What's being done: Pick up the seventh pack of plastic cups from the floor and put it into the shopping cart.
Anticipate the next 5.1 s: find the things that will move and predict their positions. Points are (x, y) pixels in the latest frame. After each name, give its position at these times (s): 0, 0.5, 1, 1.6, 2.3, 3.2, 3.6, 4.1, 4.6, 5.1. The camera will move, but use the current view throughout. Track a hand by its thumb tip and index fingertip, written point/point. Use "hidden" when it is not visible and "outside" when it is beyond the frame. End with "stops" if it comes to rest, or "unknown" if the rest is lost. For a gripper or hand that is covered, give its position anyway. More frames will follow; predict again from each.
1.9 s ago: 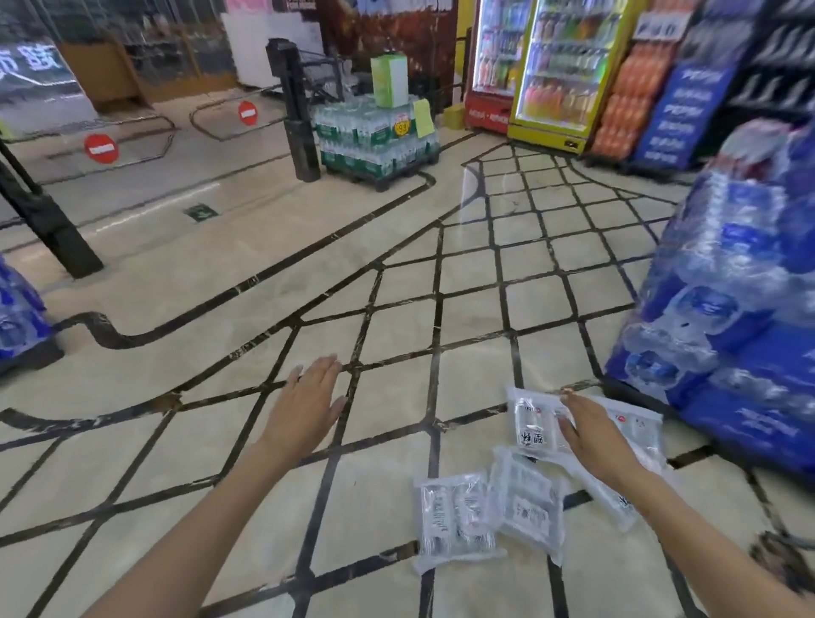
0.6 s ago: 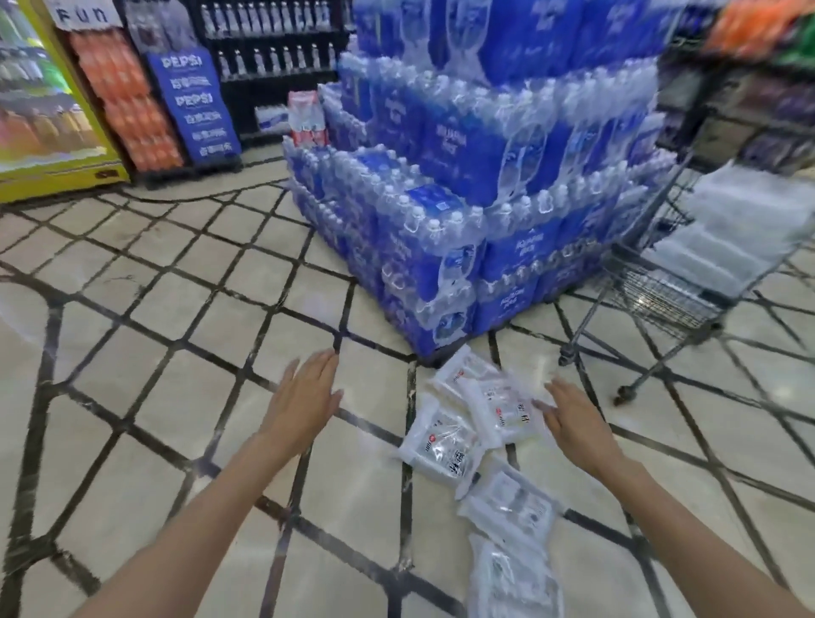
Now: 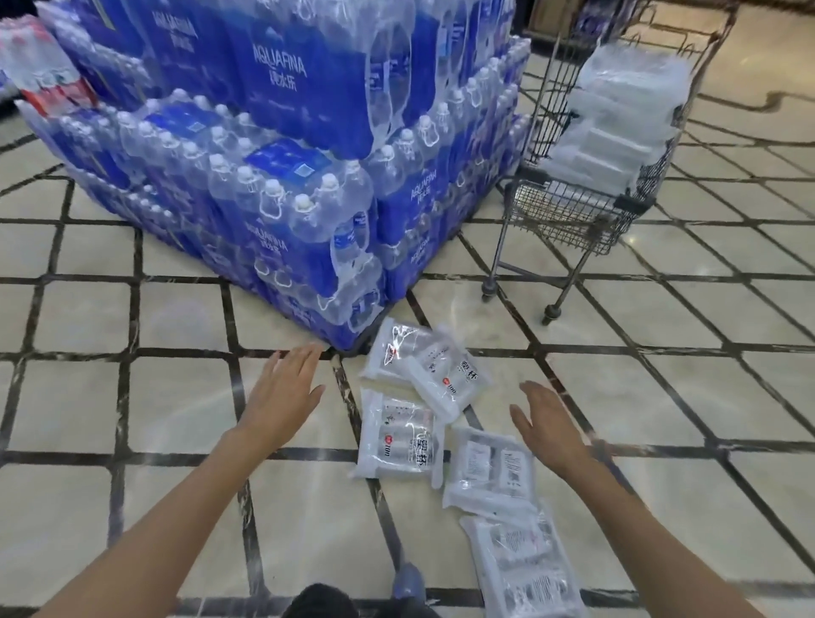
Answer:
pack of clear plastic cups: (400, 437) (400, 437) (399, 441) (381, 454) (435, 391) outside outside outside outside outside
left hand: (321, 384)/(315, 347) (357, 420)/(347, 405) (376, 434)/(372, 432) (362, 439)/(352, 441) (394, 372)/(381, 365) outside outside outside outside outside
right hand: (513, 406)/(523, 386) (435, 427)/(444, 430) (420, 437)/(446, 430) (398, 449)/(412, 454) (478, 404)/(497, 393) outside outside outside outside outside

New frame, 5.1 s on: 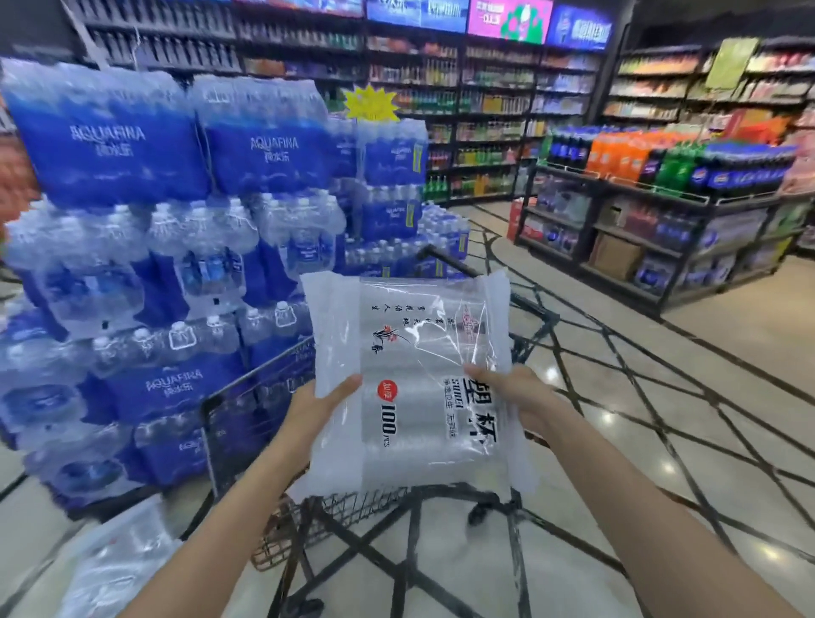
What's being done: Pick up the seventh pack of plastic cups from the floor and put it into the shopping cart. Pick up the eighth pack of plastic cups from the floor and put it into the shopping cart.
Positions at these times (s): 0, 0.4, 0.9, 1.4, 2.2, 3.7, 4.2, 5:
pack of clear plastic cups: (411, 385) (395, 310) (398, 346) (399, 351) (399, 339) stops
left hand: (361, 376)/(355, 372) (368, 279)/(350, 297) (376, 312)/(355, 341) (370, 324)/(364, 346) (77, 515)/(8, 507) unknown
right hand: (453, 364)/(473, 380) (427, 279)/(439, 296) (421, 307)/(438, 315) (432, 318)/(438, 328) (248, 342)/(250, 357) outside outside outside

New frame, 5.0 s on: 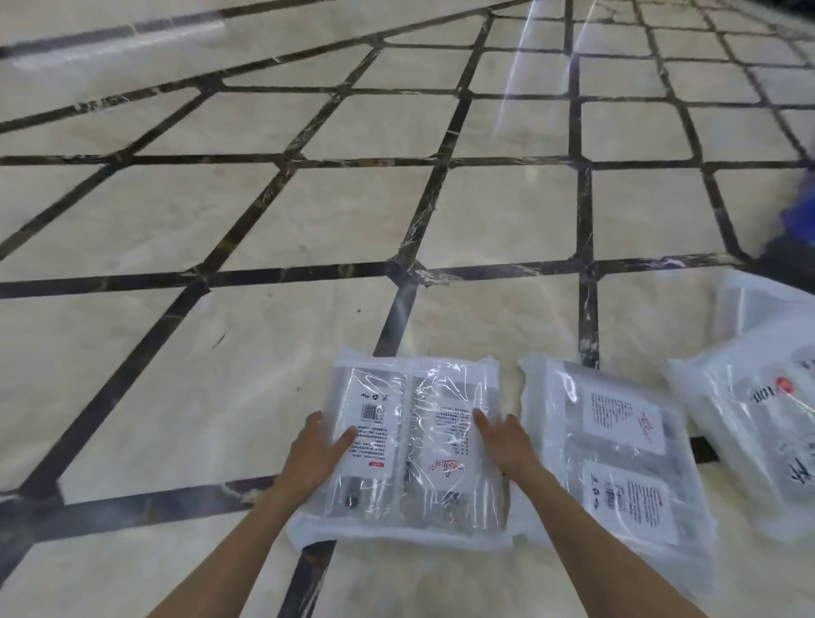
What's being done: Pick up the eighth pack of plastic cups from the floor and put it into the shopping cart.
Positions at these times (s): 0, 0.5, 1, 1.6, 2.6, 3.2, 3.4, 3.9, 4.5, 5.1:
pack of clear plastic cups: (407, 449) (410, 447) (445, 394) hidden hidden hidden hidden hidden hidden hidden
left hand: (358, 426)/(328, 414) (370, 419)/(347, 419) (365, 324)/(280, 310) unknown
right hand: (467, 400)/(483, 431) (462, 410)/(475, 435) (575, 331)/(581, 368) unknown

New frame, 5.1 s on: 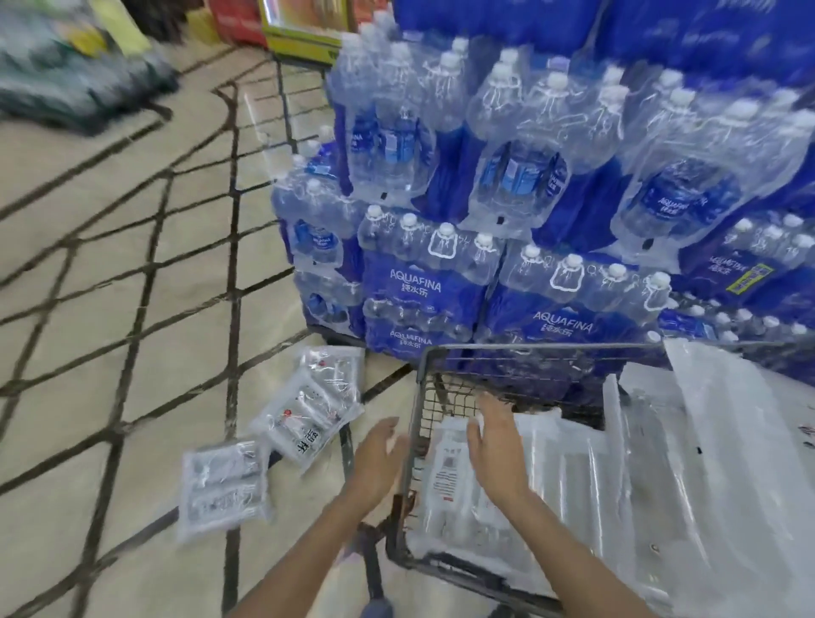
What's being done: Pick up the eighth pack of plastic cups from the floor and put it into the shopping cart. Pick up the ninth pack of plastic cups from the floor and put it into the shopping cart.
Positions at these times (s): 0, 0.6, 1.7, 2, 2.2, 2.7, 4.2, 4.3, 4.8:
pack of clear plastic cups: (224, 486) (224, 486) (224, 486) (224, 486) (214, 491) (195, 495) (292, 468) (365, 468) (543, 471)
left hand: (403, 432)/(399, 419) outside (25, 512)/(17, 501) (153, 501)/(143, 503) (187, 501)/(178, 505) (167, 491)/(163, 495) (187, 432)/(214, 387) (259, 431)/(280, 388) (466, 447)/(459, 420)
right hand: (473, 418)/(477, 394) (232, 557)/(237, 510) (189, 481)/(220, 468) (230, 486)/(255, 484) (247, 482)/(269, 479) (220, 484)/(230, 492) (335, 500)/(362, 506) (415, 495)/(440, 499) (627, 480)/(636, 476)

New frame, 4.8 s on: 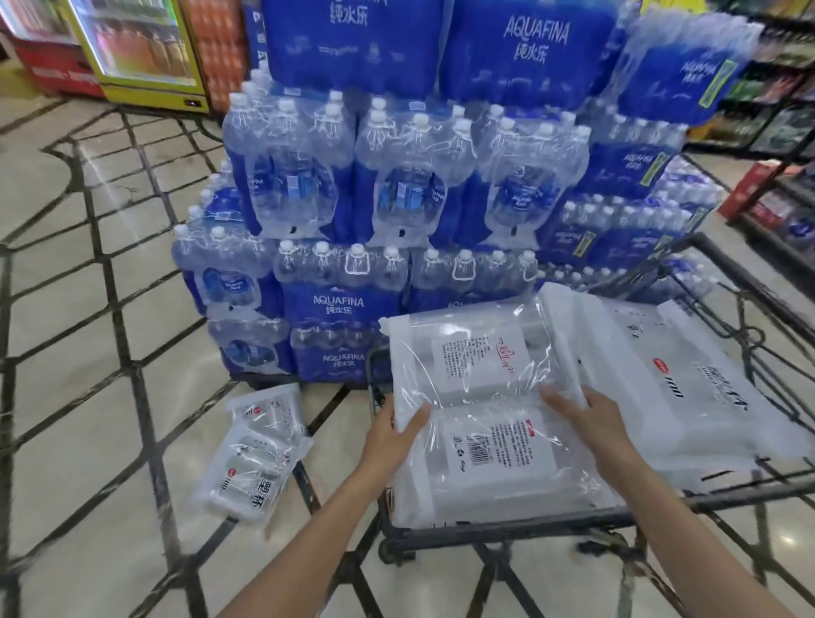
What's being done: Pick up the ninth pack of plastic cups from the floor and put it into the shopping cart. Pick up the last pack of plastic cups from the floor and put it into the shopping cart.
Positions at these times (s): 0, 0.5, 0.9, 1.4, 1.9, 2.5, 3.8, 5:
pack of clear plastic cups: (486, 408) (462, 423) (461, 425) (449, 435) (442, 438) (449, 438) stops
left hand: (429, 406)/(417, 390) (415, 411)/(404, 410) (416, 405)/(398, 415) (404, 431)/(386, 446) (424, 454)/(397, 444) (139, 477)/(137, 474) (108, 403)/(121, 384) (222, 463)/(228, 462)
right hand: (540, 388)/(545, 387) (496, 401)/(524, 397) (493, 400)/(516, 405) (478, 416)/(493, 420) (476, 428)/(493, 421) (390, 402)/(407, 384) (225, 437)/(250, 427) (258, 470)/(263, 470)

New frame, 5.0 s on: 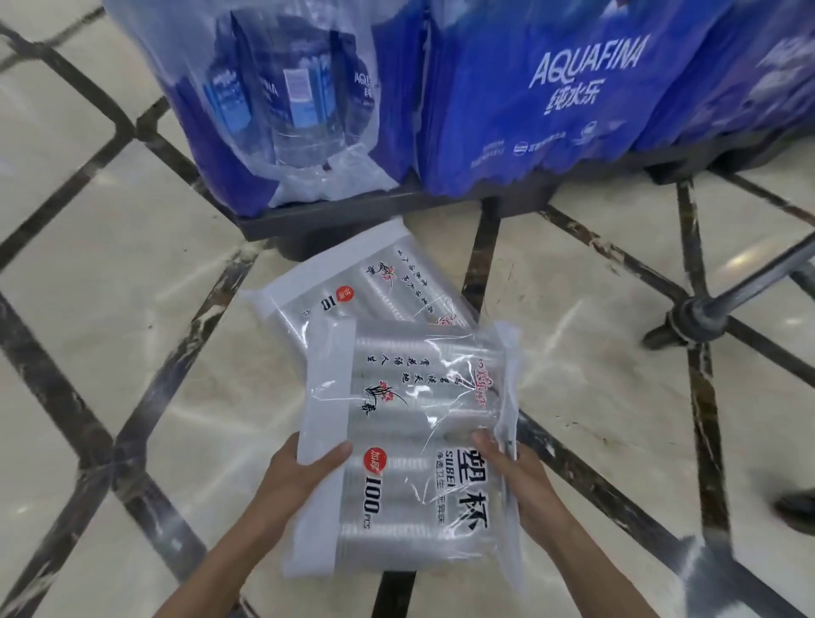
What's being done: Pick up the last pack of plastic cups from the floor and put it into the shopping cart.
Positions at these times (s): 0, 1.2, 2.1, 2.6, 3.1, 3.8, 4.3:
pack of clear plastic cups: (407, 446) hidden hidden hidden outside outside outside

